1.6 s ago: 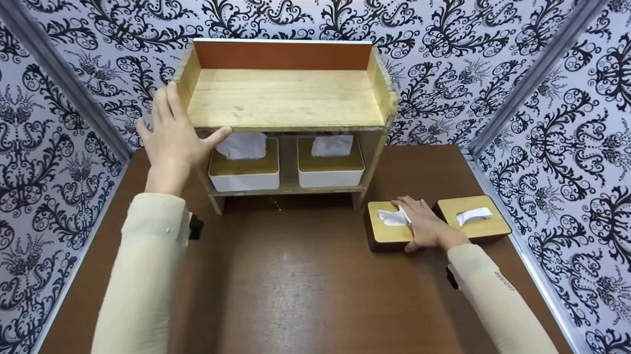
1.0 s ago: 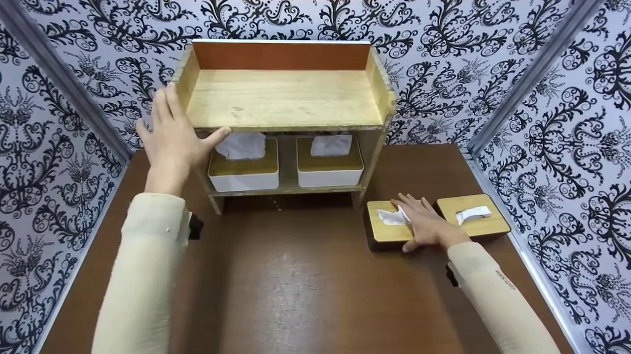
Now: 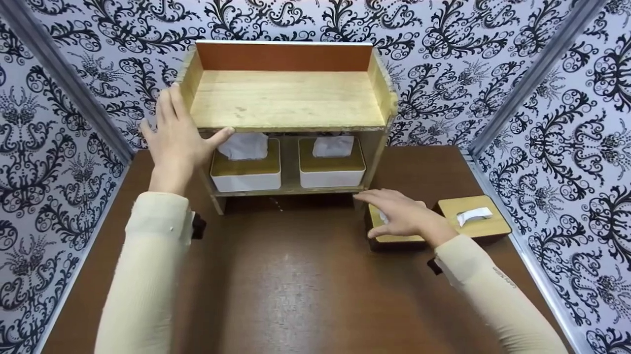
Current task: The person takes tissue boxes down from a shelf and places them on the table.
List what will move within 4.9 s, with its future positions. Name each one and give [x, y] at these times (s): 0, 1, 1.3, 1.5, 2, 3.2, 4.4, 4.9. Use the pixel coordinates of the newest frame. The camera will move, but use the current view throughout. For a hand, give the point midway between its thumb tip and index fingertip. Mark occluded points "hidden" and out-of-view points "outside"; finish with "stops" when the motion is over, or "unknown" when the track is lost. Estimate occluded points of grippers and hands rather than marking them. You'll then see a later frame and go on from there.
white tissue box with wooden lid: [331, 160] [331, 160] [331, 160] [331, 160] [330, 160] [330, 161] [326, 164] [328, 178]
right hand: [362, 218] [313, 177] [303, 165] [300, 161] [300, 160] [306, 163] [298, 173] [299, 187]

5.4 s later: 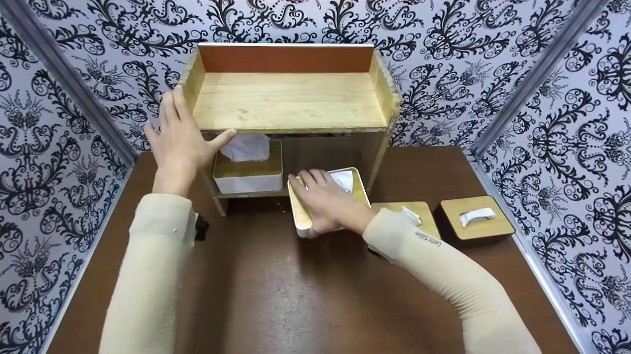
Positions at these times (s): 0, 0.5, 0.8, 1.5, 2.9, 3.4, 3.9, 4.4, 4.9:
white tissue box with wooden lid: [329, 199] [331, 221] [336, 239] [350, 265] [413, 283] [447, 279] [475, 278] [493, 276] [497, 271]
right hand: [299, 209] [301, 232] [306, 248] [318, 272] [387, 292] [419, 287] [445, 283] [467, 277] [474, 274]

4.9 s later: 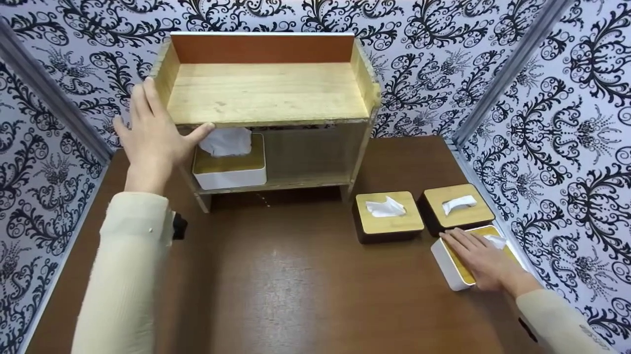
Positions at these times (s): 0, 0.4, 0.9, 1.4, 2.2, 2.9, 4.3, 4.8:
right hand: [457, 261] [459, 256] [456, 268] [427, 250] [338, 240] [290, 210] [253, 147] [236, 151]

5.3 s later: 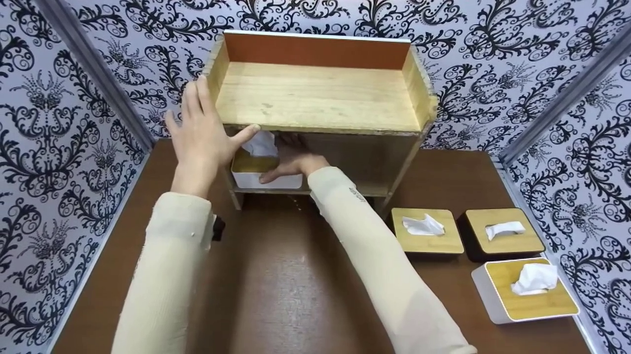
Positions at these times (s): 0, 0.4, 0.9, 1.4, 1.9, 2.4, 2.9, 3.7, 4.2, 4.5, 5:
white tissue box with wooden lid: [267, 162] [267, 162] [268, 163] [277, 164] [291, 169] [305, 178] [319, 192] [336, 212] [346, 228] [350, 238] [355, 256]
right hand: [267, 157] [260, 160] [260, 162] [267, 164] [282, 174] [296, 185] [310, 197] [328, 217] [337, 233] [340, 243] [345, 262]

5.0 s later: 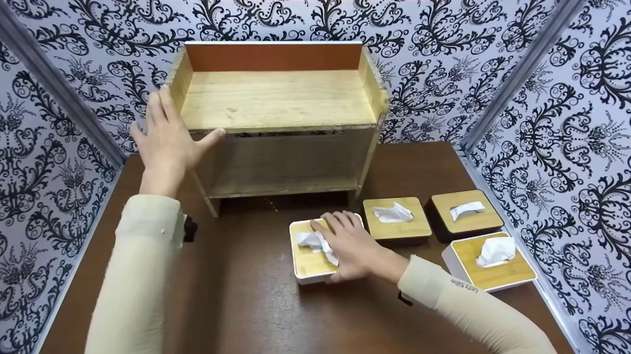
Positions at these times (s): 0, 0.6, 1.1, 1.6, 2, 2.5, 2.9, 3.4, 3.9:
white tissue box with wooden lid: [329, 247] [341, 266] [355, 272] [373, 273] [389, 274] [405, 272] [415, 271] stops
right hand: [321, 253] [332, 272] [346, 278] [364, 280] [381, 280] [397, 279] [408, 277] stops

